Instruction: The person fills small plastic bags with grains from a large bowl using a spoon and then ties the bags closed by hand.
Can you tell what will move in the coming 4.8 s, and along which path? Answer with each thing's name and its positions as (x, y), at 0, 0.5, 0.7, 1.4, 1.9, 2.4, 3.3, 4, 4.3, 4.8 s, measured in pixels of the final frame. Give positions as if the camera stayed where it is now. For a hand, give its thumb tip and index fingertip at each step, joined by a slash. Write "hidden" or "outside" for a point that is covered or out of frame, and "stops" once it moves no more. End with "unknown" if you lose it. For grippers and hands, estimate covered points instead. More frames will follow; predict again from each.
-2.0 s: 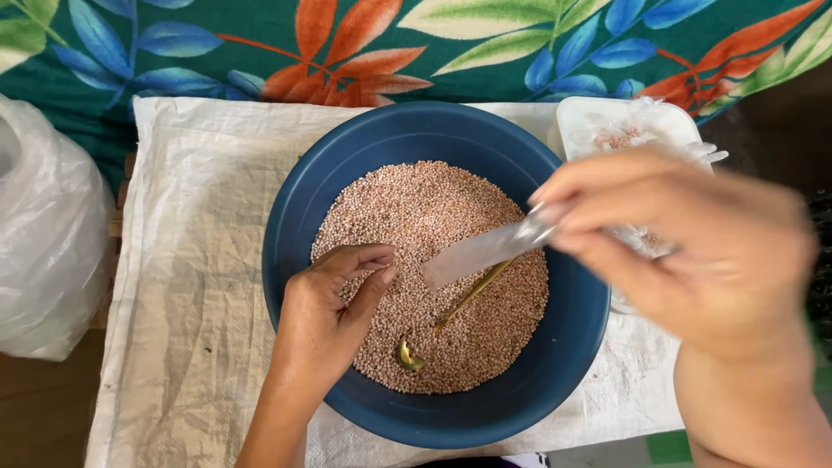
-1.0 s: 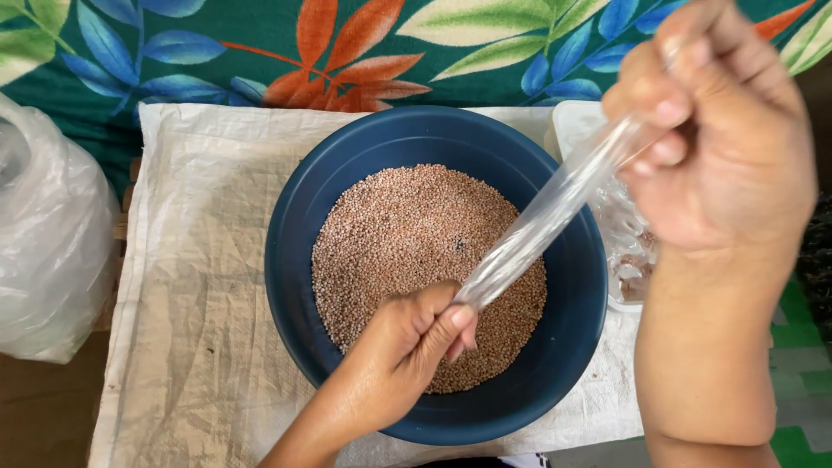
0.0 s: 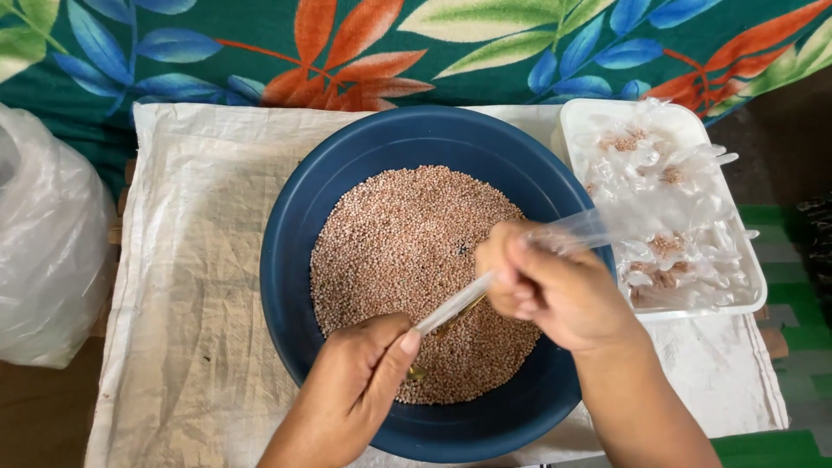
small clear plastic bag: (481, 286) (477, 296) (476, 307) (474, 294) (454, 242) (459, 238) (440, 256) (451, 278) (450, 293) (441, 287)
left hand: (418, 336)/(396, 375) (401, 350)/(373, 359) (422, 293)/(414, 291) (480, 295)/(475, 276) (448, 263)/(449, 254) (449, 264)/(439, 261) (453, 279)/(460, 264) (475, 292)/(454, 246) (481, 299)/(451, 280) (469, 293)/(455, 278)
right hand: (511, 246)/(520, 291) (643, 179)/(590, 274) (582, 258)/(551, 338) (535, 252)/(518, 304) (453, 286)/(463, 282) (440, 322)/(462, 285) (472, 276)/(467, 261) (477, 278)/(477, 274) (473, 283)/(479, 283) (480, 275)/(482, 278)

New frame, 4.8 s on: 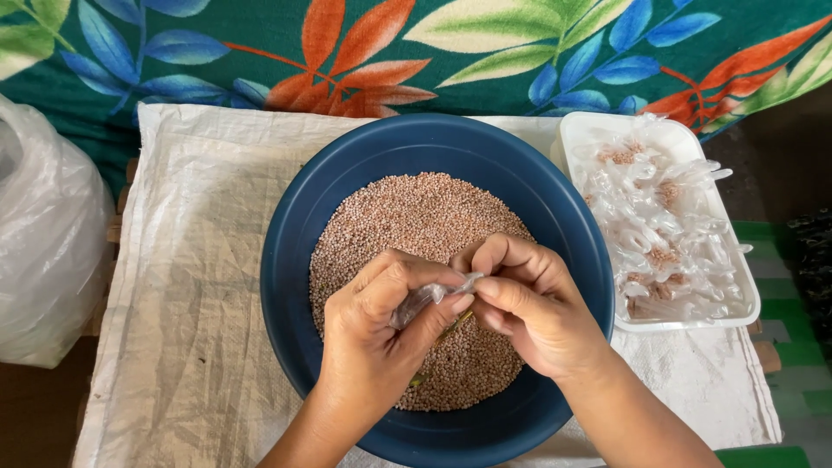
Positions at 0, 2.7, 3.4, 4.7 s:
small clear plastic bag: hidden hidden (409, 246) (392, 258)
right hand: (480, 282)/(482, 285) (480, 320)/(459, 302) (425, 240)/(418, 250) (438, 326)/(426, 314)

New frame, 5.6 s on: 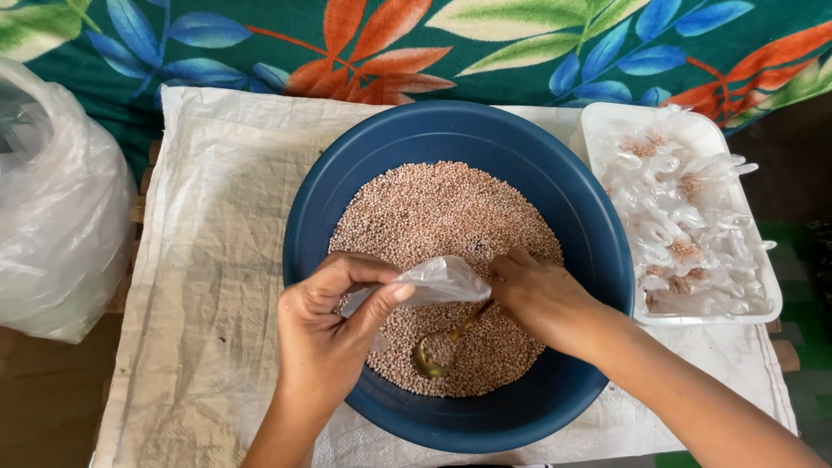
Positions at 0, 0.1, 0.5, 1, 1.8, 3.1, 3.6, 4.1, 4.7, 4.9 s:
gold metal spoon: (468, 325) (473, 339) (506, 278) (561, 271) (526, 291) (491, 328) (480, 336) stops
small clear plastic bag: (419, 286) (415, 283) (424, 300) (428, 294) (419, 290) (418, 294) (454, 220) (596, 164) (447, 249) (444, 219)
left hand: (408, 290)/(401, 283) (406, 289)/(403, 283) (413, 300)/(416, 291) (410, 299)/(417, 284) (399, 290)/(409, 277) (402, 283)/(416, 274) (460, 258)/(437, 222) (470, 287)/(469, 282) (439, 290)/(419, 210) (489, 243)/(495, 241)
right hand: (512, 303)/(493, 300) (500, 317)/(496, 311) (560, 285)/(543, 279) (635, 269)/(612, 253) (593, 294)/(575, 282) (531, 315)/(517, 309) (496, 214)/(494, 212) unknown

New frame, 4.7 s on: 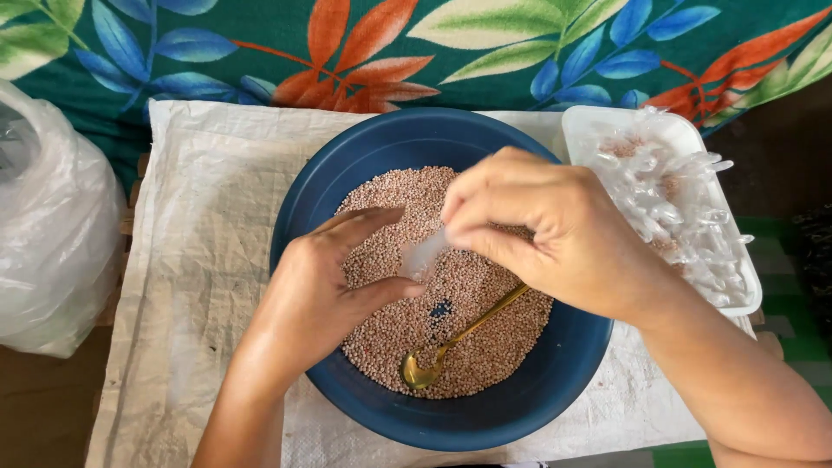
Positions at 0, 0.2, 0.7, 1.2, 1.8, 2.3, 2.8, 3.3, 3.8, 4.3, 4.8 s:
small clear plastic bag: (426, 252) (422, 223) (499, 215) (561, 215) (514, 211) (507, 272) (494, 286) (471, 298) (473, 250) (414, 219) (437, 228)
left hand: (422, 293)/(402, 215) (466, 244)/(474, 243) (455, 263)/(457, 309) (465, 335)/(471, 377) (434, 311)/(442, 350) (429, 346)/(432, 388) (463, 325)/(443, 310) (457, 285)/(466, 289) (467, 267)/(458, 268) (413, 233)/(412, 239) (435, 243)/(431, 248)
right hand: (451, 234)/(448, 235) (440, 201)/(457, 209) outside/(700, 57) unknown

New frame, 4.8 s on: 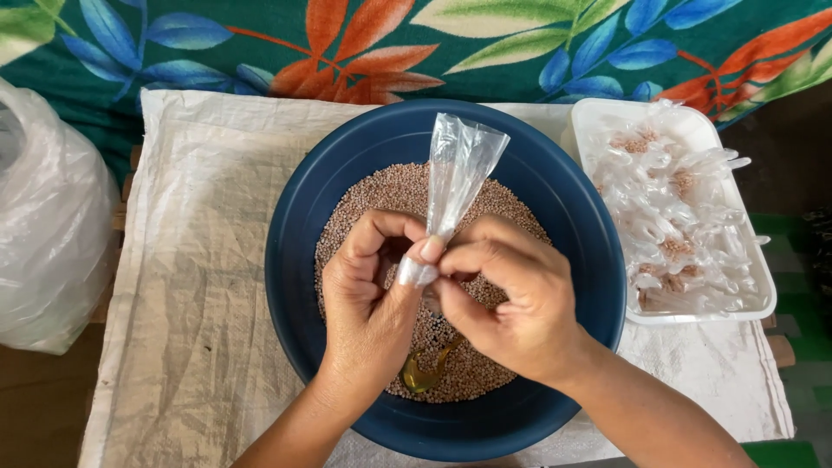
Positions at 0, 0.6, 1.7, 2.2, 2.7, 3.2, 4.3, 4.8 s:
small clear plastic bag: (439, 227) (438, 231) (423, 253) (448, 256) (433, 268) (436, 275) (466, 267) (463, 262)
left hand: (437, 244)/(433, 249) (444, 261)/(460, 253) (452, 268)/(431, 203) (419, 249)/(436, 244) (401, 239)/(420, 264) (398, 234)/(422, 261) (441, 263)/(447, 290) (439, 269)/(436, 302)
right hand: (434, 270)/(438, 268) (456, 243)/(465, 242) (461, 252)/(461, 264) (479, 234)/(479, 242) (466, 271)/(474, 270) (460, 277)/(461, 273) (477, 245)/(477, 234) (503, 216)/(503, 215)

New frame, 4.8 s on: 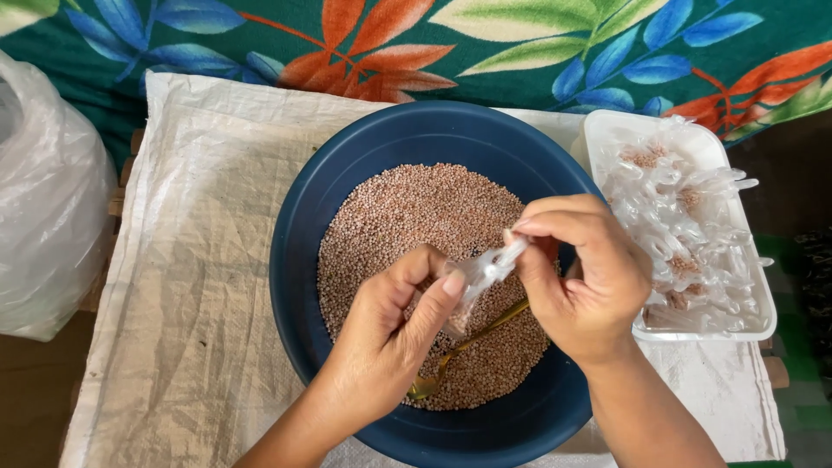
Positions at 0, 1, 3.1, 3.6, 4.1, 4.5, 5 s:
gold metal spoon: (468, 342) (468, 342) (464, 350) (477, 361) (507, 306) (505, 305) (493, 338)
small clear plastic bag: hidden hidden hidden (277, 178) (417, 219) (438, 280) (431, 272)
right hand: (524, 228)/(523, 227) (551, 335)/(543, 277) (493, 344)/(482, 322) (499, 351)/(499, 352) (526, 308)/(510, 300) (542, 308)/(528, 312) (515, 335)/(482, 337)

